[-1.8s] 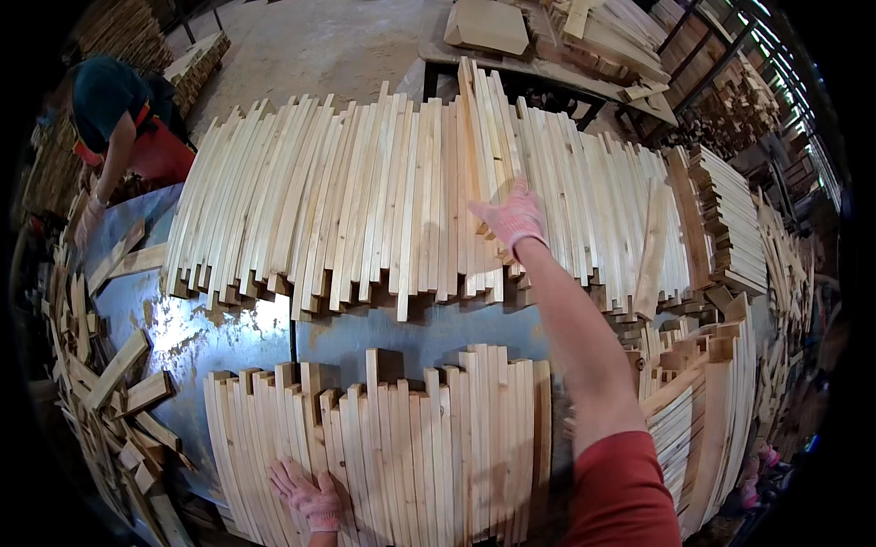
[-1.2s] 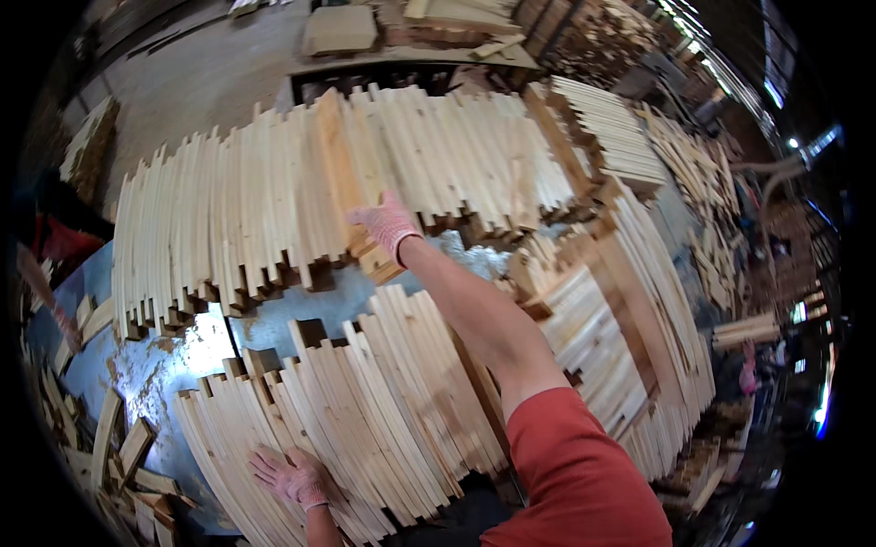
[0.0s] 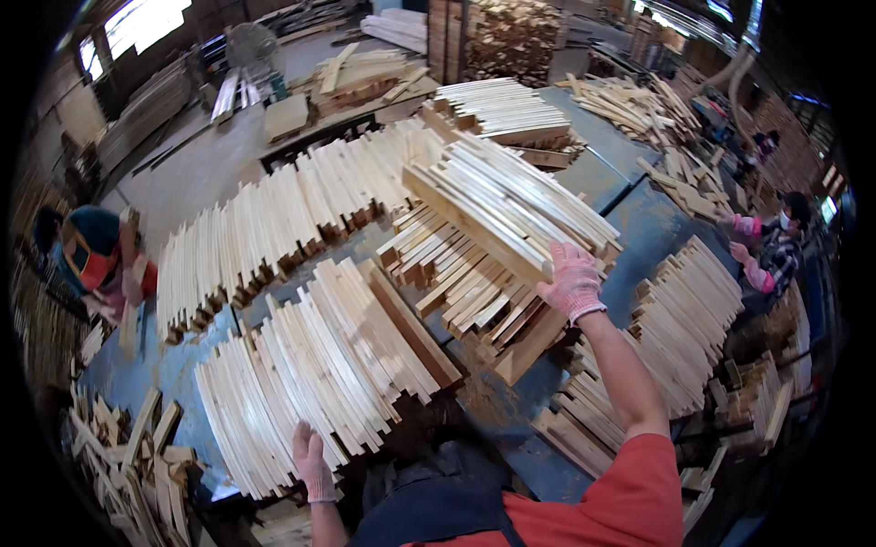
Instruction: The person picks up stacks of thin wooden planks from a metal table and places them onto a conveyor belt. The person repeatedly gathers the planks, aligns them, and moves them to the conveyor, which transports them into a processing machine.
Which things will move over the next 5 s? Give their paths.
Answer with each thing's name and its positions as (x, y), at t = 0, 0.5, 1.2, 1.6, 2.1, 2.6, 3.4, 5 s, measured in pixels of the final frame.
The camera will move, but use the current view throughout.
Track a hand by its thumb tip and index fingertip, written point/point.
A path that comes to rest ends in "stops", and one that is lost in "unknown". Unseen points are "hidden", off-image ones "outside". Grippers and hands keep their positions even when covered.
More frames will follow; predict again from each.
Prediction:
small bunch of long wooden planks: (490, 222) (475, 224) (363, 259) (363, 259) (363, 259) (363, 259) hidden hidden
wide bundle of pale wooden planks: (281, 390) (281, 390) (275, 412) (277, 410) (273, 407) (283, 406) (268, 418) outside
left hand: (316, 437)/(303, 423) (328, 458)/(318, 449) (230, 451)/(220, 448) (242, 445)/(230, 438) (224, 439)/(232, 438) (222, 433)/(217, 424) (220, 435)/(229, 431) unknown
right hand: (542, 285)/(555, 243) (526, 274)/(534, 233) (364, 455)/(373, 461) (371, 446)/(367, 450) (369, 445)/(365, 449) (337, 461)/(352, 453) (319, 392)/(324, 392) outside

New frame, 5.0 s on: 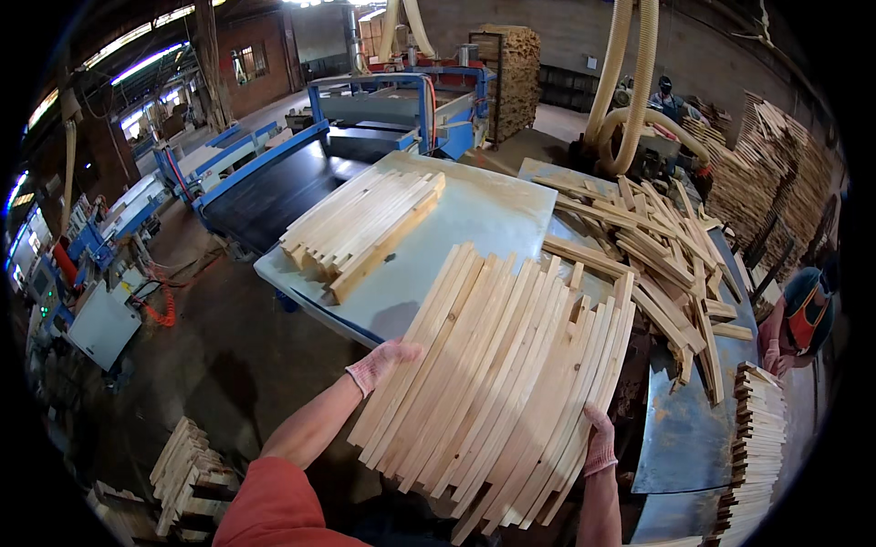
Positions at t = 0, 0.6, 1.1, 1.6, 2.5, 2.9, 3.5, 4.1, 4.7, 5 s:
wide bundle of pale wooden planks: (500, 383) (487, 361) (485, 324) (456, 297) (379, 253) (357, 245) (348, 242) (398, 150) stops
narrow bundle of pale wooden planks: (363, 223) (363, 223) (363, 223) (351, 205) (293, 179) (286, 178) (294, 181) (263, 164) stops
left hand: (417, 353)/(433, 346) (427, 283)/(419, 280) (384, 205)/(371, 183) (329, 206)/(318, 198) (284, 191)/(274, 185) (267, 189)/(258, 184) (263, 197)/(260, 193) (227, 203)/(215, 196) (234, 193)/(227, 178) (225, 186)/(228, 181)
right hand: (590, 410)/(581, 399) (552, 361)/(548, 361) (547, 305)/(543, 308) (527, 287)/(526, 289) (413, 225)/(411, 228) (372, 209)/(380, 216) (375, 210)/(379, 222) (385, 254)/(401, 249) (378, 228)/(392, 233) (372, 223)/(386, 229)

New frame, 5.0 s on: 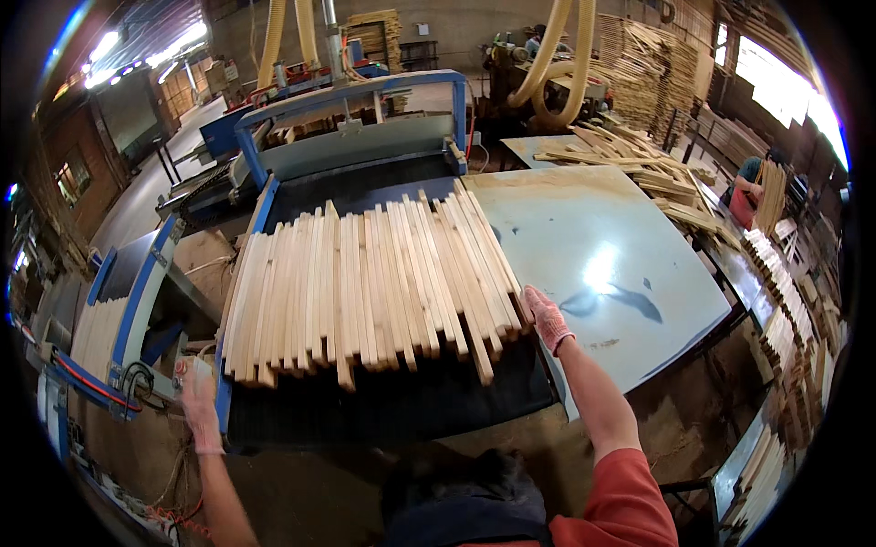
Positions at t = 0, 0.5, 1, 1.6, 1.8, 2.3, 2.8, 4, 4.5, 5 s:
left hand: (208, 383)/(199, 369) (390, 497)/(386, 506) (398, 461)/(399, 472) (504, 445)/(494, 451) (540, 451)/(530, 457) (616, 441)/(611, 444) (705, 449)/(695, 450) (747, 462)/(742, 456) (749, 454)/(744, 445) (743, 463)/(736, 465)
right hand: (529, 290)/(525, 287) (552, 362)/(543, 357) (540, 527)/(542, 528) (573, 545)/outside outside outside (665, 546)/outside outside unknown

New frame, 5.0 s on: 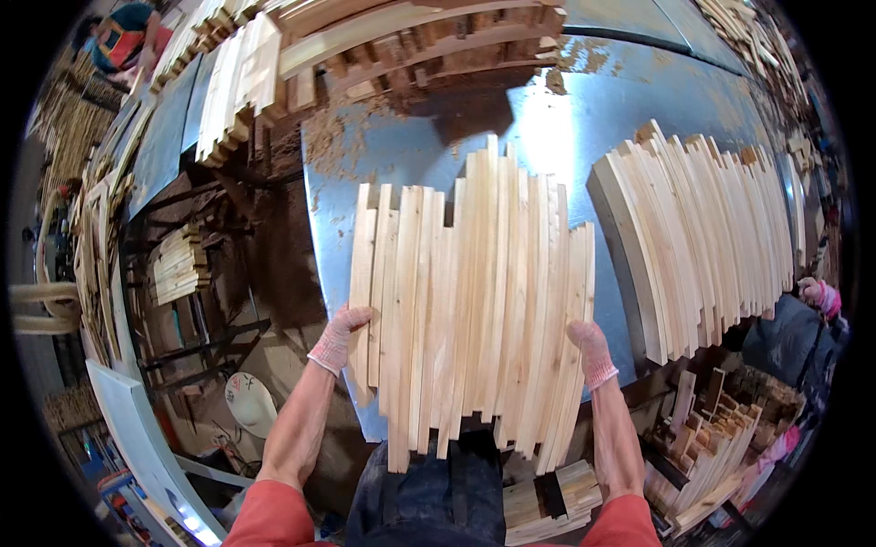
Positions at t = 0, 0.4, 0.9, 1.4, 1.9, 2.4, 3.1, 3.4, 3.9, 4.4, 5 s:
staggered bundle of wooden planks: (469, 308) (390, 370) (185, 496) (202, 544) (181, 523) (172, 521) (174, 524) (175, 527) (174, 527) (174, 507) (169, 511)
left hand: (368, 315)/(379, 303) (296, 393)/(300, 364) (188, 536)/(172, 505) outside (198, 544)/(203, 537) (193, 543)/(201, 540) (189, 537)/(193, 542) (188, 535)/(192, 540) (157, 507)/(152, 505) (159, 493)/(155, 490) (126, 451)/(123, 434)
right hand: (570, 323)/(560, 310) (532, 362)/(536, 364) (224, 463)/(239, 463) (168, 491)/(170, 486) (153, 475)/(155, 470) (145, 484)/(146, 473) (155, 485)/(139, 456) (162, 498)/(146, 469) (162, 502)/(144, 478) (209, 492)/(203, 469) (263, 428)/(280, 399)

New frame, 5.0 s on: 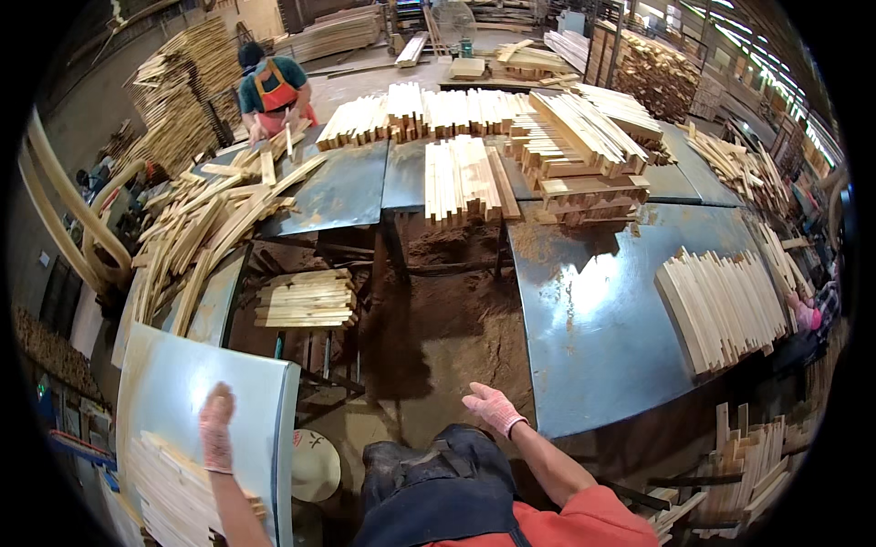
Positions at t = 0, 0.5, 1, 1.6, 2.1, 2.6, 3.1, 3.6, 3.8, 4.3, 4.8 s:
compact bundle of wooden planks: (465, 178) (465, 178) (465, 178) (464, 175) (462, 192) (446, 182) (347, 213) (279, 371) (280, 404) (233, 391) (229, 413)
left hand: (220, 401)/(220, 385) (386, 356)/(387, 356) (423, 256)/(424, 261) (413, 218)/(405, 223) (430, 200)/(415, 196) (428, 180)/(412, 185) (344, 208)/(308, 220) (272, 404)/(249, 419) (271, 436)/(264, 453) (205, 413)/(196, 439) (171, 503)/(162, 517)
right hand: (465, 399)/(474, 383) (496, 350)/(497, 351) (502, 225)/(513, 228) (505, 204)/(513, 207) (490, 173)/(500, 189) (479, 178)/(491, 197) (375, 170)/(382, 183) (266, 314)/(284, 307) (255, 352)/(273, 335) (207, 346)/(225, 330) (195, 365)/(213, 348)

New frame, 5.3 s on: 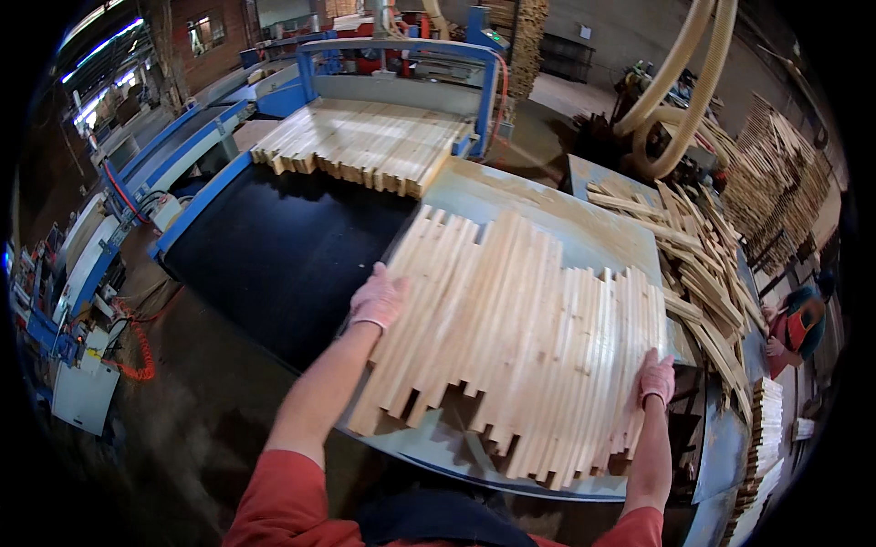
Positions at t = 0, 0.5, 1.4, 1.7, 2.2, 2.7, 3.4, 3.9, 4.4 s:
compact bundle of wooden planks: (595, 376) (596, 372) (604, 358) (600, 354) (600, 348) (602, 345) (595, 372) stops

